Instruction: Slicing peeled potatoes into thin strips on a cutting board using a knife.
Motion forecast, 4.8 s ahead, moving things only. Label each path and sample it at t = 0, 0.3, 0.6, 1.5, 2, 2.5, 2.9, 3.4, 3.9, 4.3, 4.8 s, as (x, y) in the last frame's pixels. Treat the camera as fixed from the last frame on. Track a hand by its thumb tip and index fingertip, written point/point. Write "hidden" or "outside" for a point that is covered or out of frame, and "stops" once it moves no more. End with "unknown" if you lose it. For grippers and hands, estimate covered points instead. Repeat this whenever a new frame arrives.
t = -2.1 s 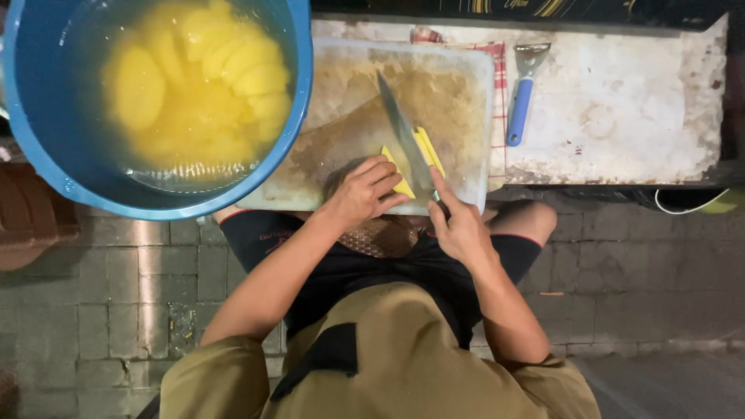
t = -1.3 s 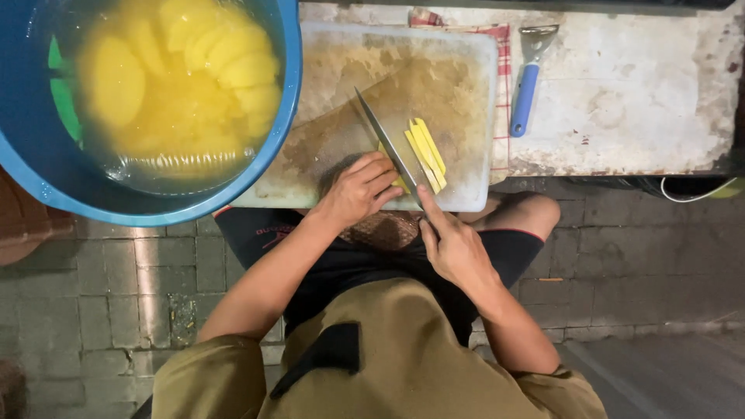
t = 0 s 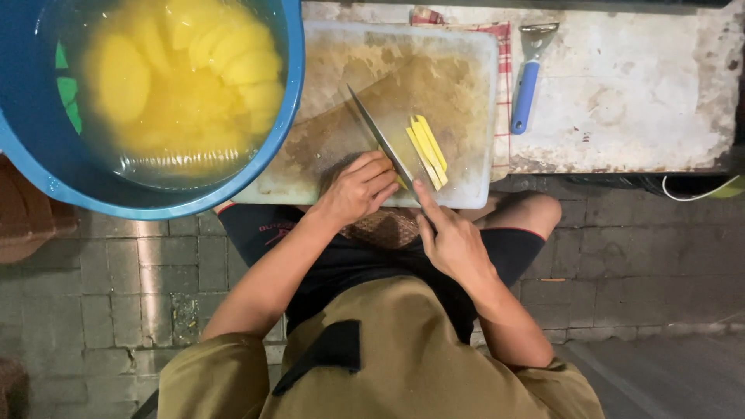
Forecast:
kitchen knife with dark handle: (388, 151) (376, 129) (392, 136) (379, 145) (391, 146) (382, 150) (376, 137) (425, 141) (424, 139) (497, 149) (473, 164)
bunch of cut potato strips: (393, 172) (392, 158) (390, 168) (417, 148) (417, 148) (417, 148) (417, 148) (417, 148) (417, 148) (428, 157) (417, 159)
left hand: (402, 184)/(397, 178) (400, 182)/(399, 175) (400, 185)/(396, 178) (397, 179)/(394, 177) (393, 181)/(392, 181) (394, 181)/(393, 180) (394, 179)/(393, 177) (408, 168)/(406, 170) (414, 163)/(417, 160) (406, 177)/(455, 140) (426, 186)/(398, 133)
right hand: (421, 219)/(416, 182) (411, 202)/(402, 168) (425, 203)/(419, 165) (414, 210)/(403, 176) (418, 208)/(415, 168) (417, 219)/(410, 182) (412, 206)/(405, 167) (445, 204)/(444, 171) (448, 207)/(461, 179) (486, 218)/(505, 191) (472, 224)/(482, 193)

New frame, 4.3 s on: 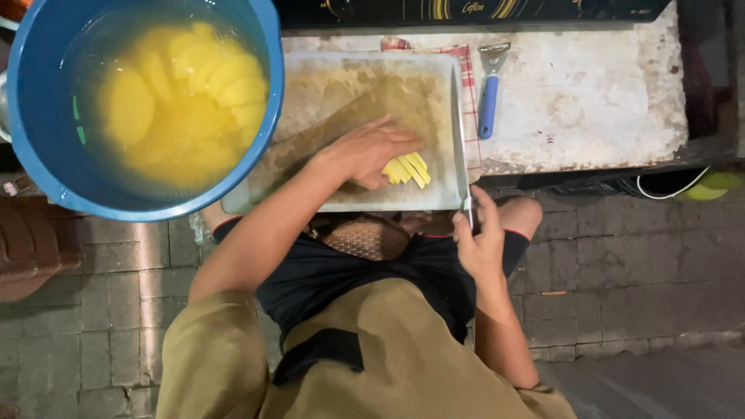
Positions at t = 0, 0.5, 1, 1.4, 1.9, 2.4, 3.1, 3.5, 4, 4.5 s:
kitchen knife with dark handle: (462, 151) (441, 166) (423, 163) (416, 170) (416, 169) (417, 172) (417, 163) stops
bunch of cut potato strips: (403, 164) (393, 167) (388, 166) (382, 164) (384, 168) (390, 168) (391, 167) (392, 162) (397, 166) (398, 171)
left hand: (383, 182)/(424, 146) (402, 188)/(373, 142) (398, 188)/(382, 152) (405, 183)/(398, 150) (362, 169)/(361, 166) (375, 165)/(375, 162) (402, 184)/(397, 164) (405, 173)/(388, 139) (397, 169)/(391, 150) (396, 168)/(392, 160)
right hand: (459, 215)/(473, 189) (446, 220)/(453, 192) (430, 224)/(435, 193) (423, 226)/(427, 195) (426, 226)/(429, 196) stops

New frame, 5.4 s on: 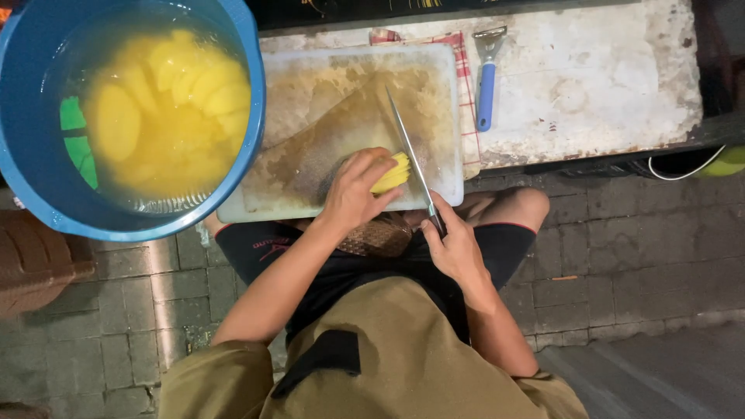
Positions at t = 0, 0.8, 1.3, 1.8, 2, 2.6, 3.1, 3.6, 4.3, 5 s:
kitchen knife with dark handle: (414, 161) (414, 161) (414, 160) (414, 160) (411, 166) (412, 169) (407, 151) (402, 145) (395, 142) (390, 141)
bunch of cut potato strips: (390, 173) (392, 165) (393, 163) (395, 163) (396, 163) (398, 162) (398, 161) (397, 160) (396, 158) (391, 161)
left hand: (399, 186)/(395, 164) (392, 176)/(393, 172) (397, 179)/(394, 175) (397, 176)/(396, 176) (400, 175)/(398, 173) (401, 173)/(401, 170) (400, 173)/(401, 170) (401, 172)/(401, 171) (402, 169)/(402, 167) (395, 173)/(400, 170)
right hand: (426, 222)/(429, 192) (425, 221)/(430, 190) (424, 222)/(429, 192) (425, 222)/(431, 189) (424, 223)/(425, 190) (425, 225)/(425, 190) (428, 212)/(427, 176) (425, 213)/(422, 178) (418, 204)/(415, 170) (418, 209)/(413, 173)

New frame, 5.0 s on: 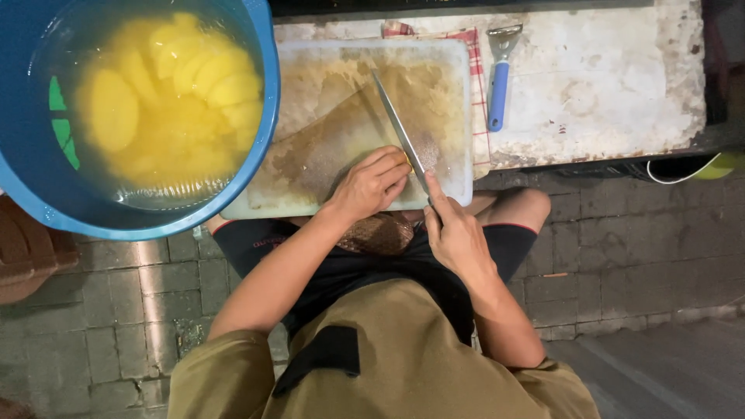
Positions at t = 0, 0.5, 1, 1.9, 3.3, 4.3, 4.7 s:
kitchen knife with dark handle: (404, 140) (404, 137) (397, 141) (391, 139) (384, 134) (379, 131) (375, 137)
bunch of cut potato strips: (404, 159) (405, 161) (399, 164) (395, 162) (394, 166) (390, 168) (383, 165)
left hand: (408, 173)/(414, 170) (407, 177)/(411, 172) (403, 176)/(407, 173) (394, 175)/(399, 172) (395, 178)/(398, 173) (391, 178)/(392, 176) (388, 177)/(393, 174)
right hand: (430, 210)/(427, 173) (429, 204)/(426, 167) (422, 208)/(417, 171) (419, 201)/(412, 159) (413, 196)/(405, 152) (405, 194)/(398, 149) (403, 208)/(397, 162)

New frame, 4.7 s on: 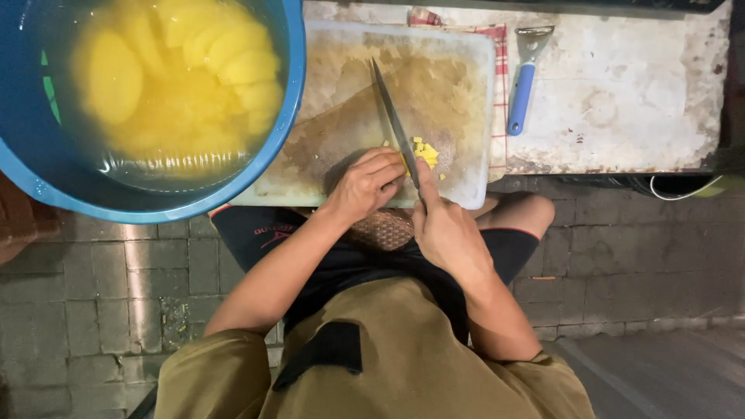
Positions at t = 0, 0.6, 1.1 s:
bunch of cut potato strips: (400, 162) (383, 150) (368, 151)
left hand: (404, 174)/(410, 172) (387, 159)/(390, 159) (390, 163)/(391, 150)
right hand: (421, 210)/(418, 161) (420, 203)/(418, 160) (439, 216)/(456, 189)

